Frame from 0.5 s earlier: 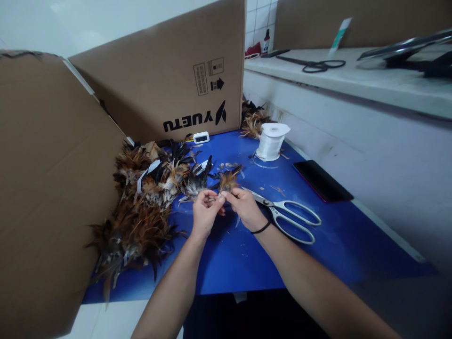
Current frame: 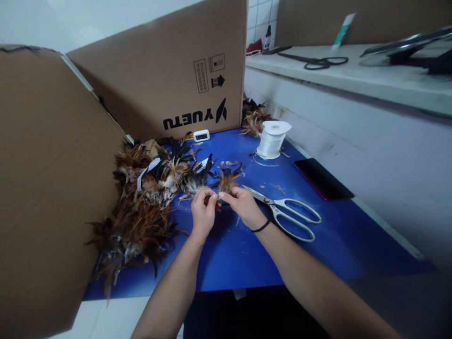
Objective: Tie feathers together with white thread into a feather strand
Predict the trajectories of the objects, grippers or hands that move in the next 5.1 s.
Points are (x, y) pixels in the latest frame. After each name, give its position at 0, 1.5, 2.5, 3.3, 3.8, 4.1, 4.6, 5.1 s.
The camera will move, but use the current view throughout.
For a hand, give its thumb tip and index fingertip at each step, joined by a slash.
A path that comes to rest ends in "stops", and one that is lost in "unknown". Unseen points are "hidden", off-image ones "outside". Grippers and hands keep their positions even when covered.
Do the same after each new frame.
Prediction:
small brown feather bunch: (227, 182) (228, 188) (227, 195) stops
piece of white thread: (218, 196) (227, 198) (228, 204) (232, 208) (232, 207) (233, 208) stops
left hand: (216, 195)/(216, 197) (226, 201)/(227, 202) (229, 201)/(227, 202) (233, 204)/(229, 206) (235, 206)/(227, 204) (235, 208)/(229, 206) (234, 209)/(232, 208) (234, 209)/(232, 208)
right hand: (219, 193)/(225, 200) (230, 201)/(229, 205) (231, 202)/(229, 206) (239, 202)/(234, 205) (240, 202)/(237, 207) (239, 203)/(238, 207) (242, 204)/(240, 208) (241, 203)/(240, 204)

